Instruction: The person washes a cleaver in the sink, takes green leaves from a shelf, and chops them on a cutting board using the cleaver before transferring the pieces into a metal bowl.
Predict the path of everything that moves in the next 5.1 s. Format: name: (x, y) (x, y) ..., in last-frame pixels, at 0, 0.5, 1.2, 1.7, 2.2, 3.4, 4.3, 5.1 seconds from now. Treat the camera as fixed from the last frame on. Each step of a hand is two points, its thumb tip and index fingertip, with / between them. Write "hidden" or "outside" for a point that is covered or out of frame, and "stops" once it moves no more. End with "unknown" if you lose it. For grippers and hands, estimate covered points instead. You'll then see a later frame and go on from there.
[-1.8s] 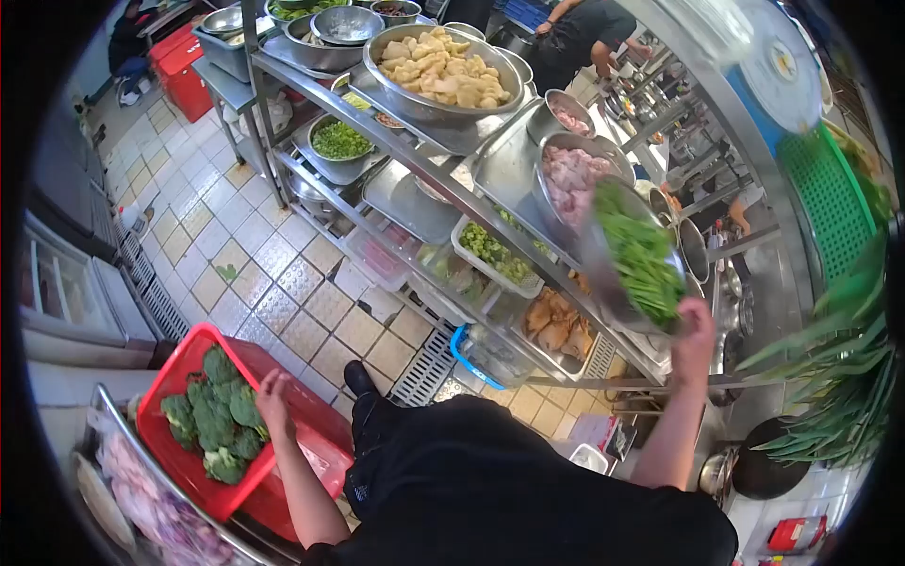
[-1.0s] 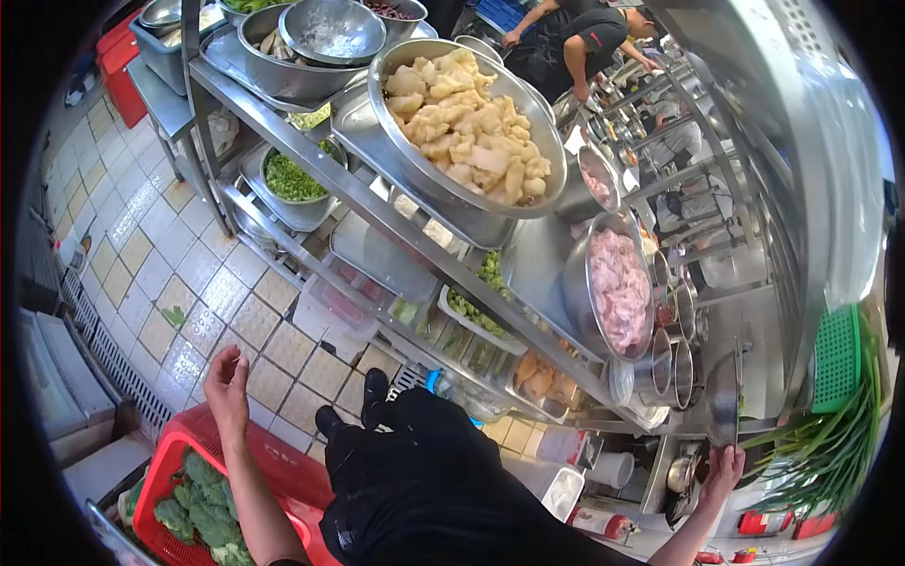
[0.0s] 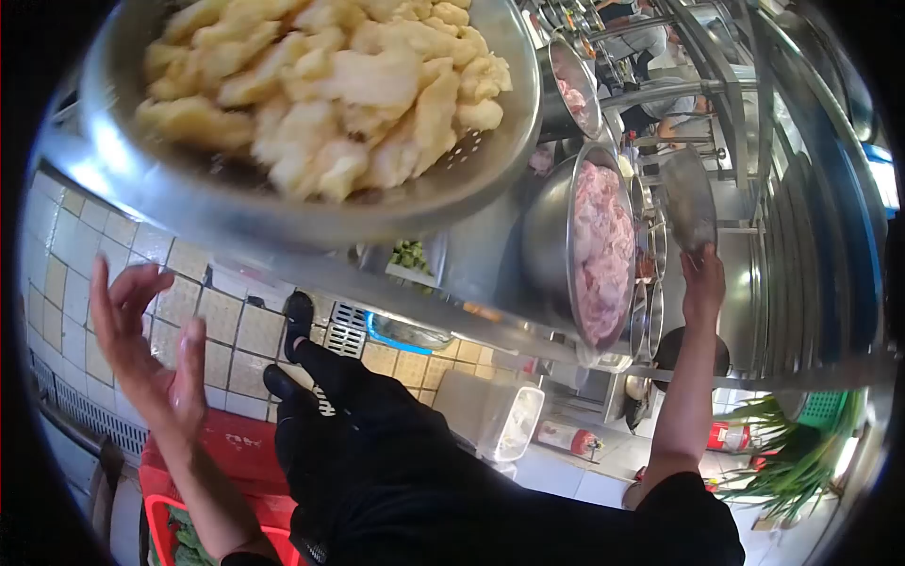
steel bowl of green vegetables: (689, 201) (649, 136) (624, 113) (623, 113) (623, 109) hidden hidden hidden
left hand: (183, 319)/(109, 256) (221, 251)/(158, 205) (288, 132)/(256, 77) (279, 128)/(244, 82) (273, 162)/(232, 117) (454, 437)/(455, 423) (467, 407)/(469, 398) (538, 478)/(538, 469)
right hand: (711, 248)/(705, 247) (666, 156)/(667, 166) (621, 146)/(629, 146) (625, 152)/(636, 149) (623, 140)/(632, 141) (578, 448)/(573, 461) (409, 524)/(405, 530) outside

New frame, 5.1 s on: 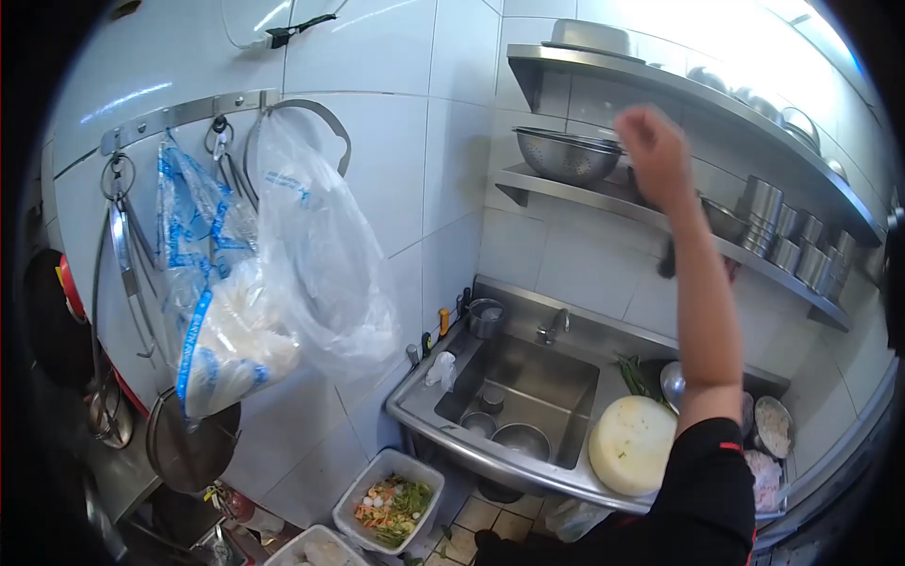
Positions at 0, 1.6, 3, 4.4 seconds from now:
rectangular steel pan: (591, 40) (441, 466) hidden hidden
left hand: (335, 532)/(325, 533) outside unknown
right hand: (622, 124)/(626, 120) (502, 403)/(504, 399) unknown

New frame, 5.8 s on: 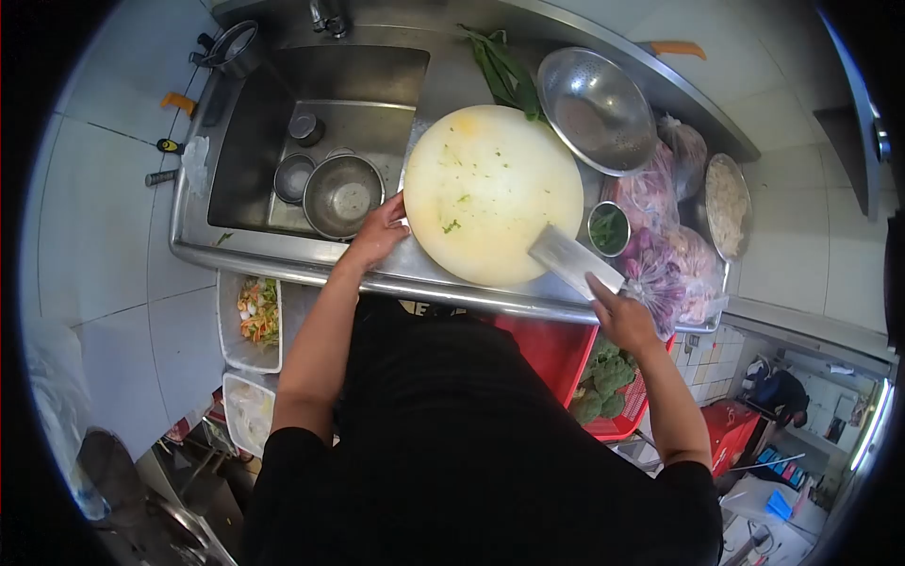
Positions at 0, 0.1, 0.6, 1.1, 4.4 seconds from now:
cleaver with wooden handle: (575, 263) (526, 221) (538, 251) (461, 168) hidden
left hand: (405, 232)/(409, 190) (404, 239)/(411, 193) (400, 240)/(410, 195) (381, 233)/(389, 200) unknown
right hand: (595, 301)/(592, 272) (550, 262)/(540, 234) (571, 300)/(565, 266) (499, 218)/(495, 184) unknown

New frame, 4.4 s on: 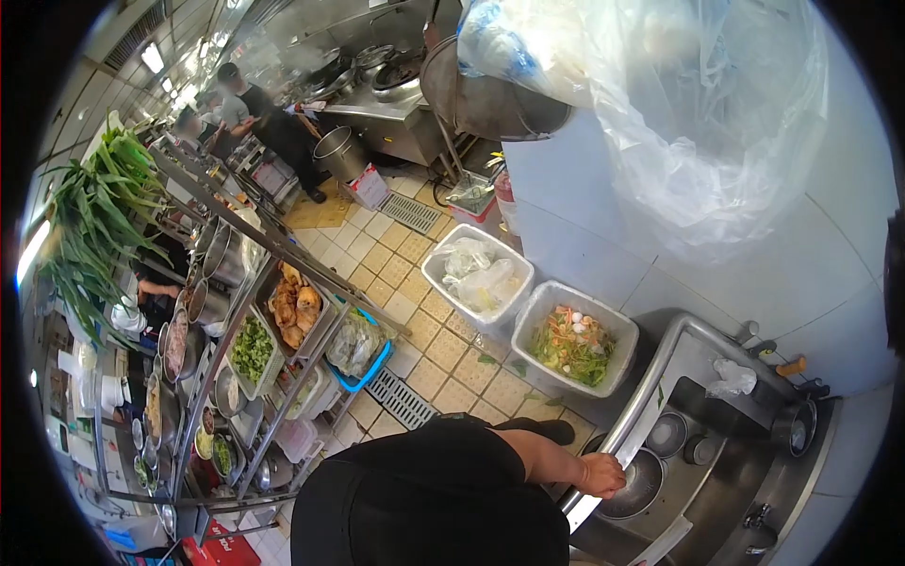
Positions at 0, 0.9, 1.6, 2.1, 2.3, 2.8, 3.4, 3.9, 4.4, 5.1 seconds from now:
cleaver with wooden handle: hidden (657, 535) (626, 555) outside outside outside outside outside outside outside

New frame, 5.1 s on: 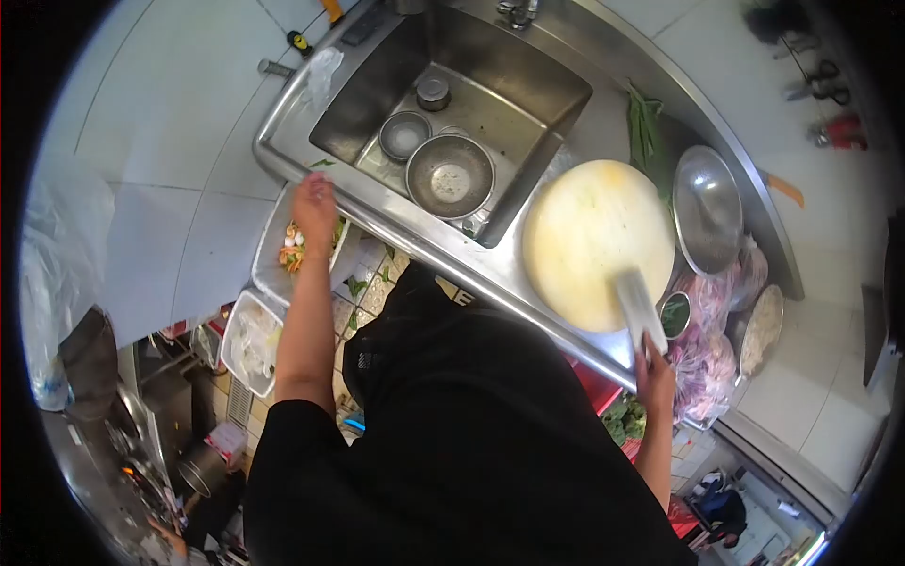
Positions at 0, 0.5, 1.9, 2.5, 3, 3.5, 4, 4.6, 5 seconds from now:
cleaver with wooden handle: (641, 311) (588, 173) (554, 154) (515, 113) (503, 97) (518, 103) (518, 84) (525, 72) (534, 69)
left hand: (331, 183)/(325, 175) (328, 161)/(315, 160) (509, 8)/(512, 15) (545, 46)/(544, 53) (440, 35)/(444, 34) (518, 60)/(511, 61) (441, 41)/(440, 37) (381, 46)/(384, 45) (452, 33)/(457, 29)
right hand: (641, 351)/(648, 331) (593, 235)/(603, 216) (544, 191)/(553, 179) (500, 135)/(506, 140) (501, 130)/(502, 125) (514, 140)/(521, 124) (521, 130)/(517, 117) (523, 72)/(519, 67) (543, 76)/(539, 71)

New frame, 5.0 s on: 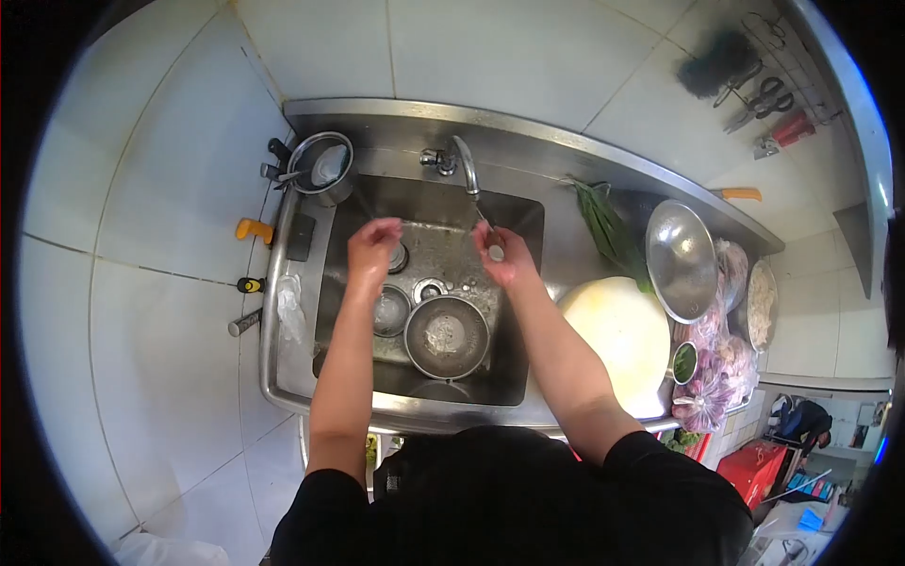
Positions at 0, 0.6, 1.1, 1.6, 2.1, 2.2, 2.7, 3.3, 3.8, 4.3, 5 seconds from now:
cleaver with wooden handle: (486, 226) (469, 239) (597, 334) (617, 498) (602, 526) (596, 533) (606, 509) (652, 426) (629, 396) (624, 382) (619, 402)
long green leaf: hidden hidden hidden hidden (604, 214) (603, 217) (617, 279) (585, 363) stops
chrome faucet handle: (428, 157) (427, 158) (427, 159) (454, 167) stops
left hand: (398, 233)/(398, 223) (422, 151)/(417, 157) (428, 150)/(427, 158) (452, 219)/(445, 212) (625, 233)/(619, 236) (621, 232)/(616, 234) (622, 282)/(620, 270) (592, 384)/(584, 369) (592, 389)/(596, 375) (591, 393)/(597, 381) (591, 393)/(598, 385)
right hand: (497, 229)/(492, 228) (492, 279)/(487, 270) (612, 402)/(620, 372) (595, 522)/(601, 518) (581, 543)/(584, 542) (575, 548)/(577, 546) (592, 531)/(597, 527) (649, 464)/(651, 454) (639, 435)/(641, 429) (635, 426)/(637, 420) (626, 445)/(627, 438)

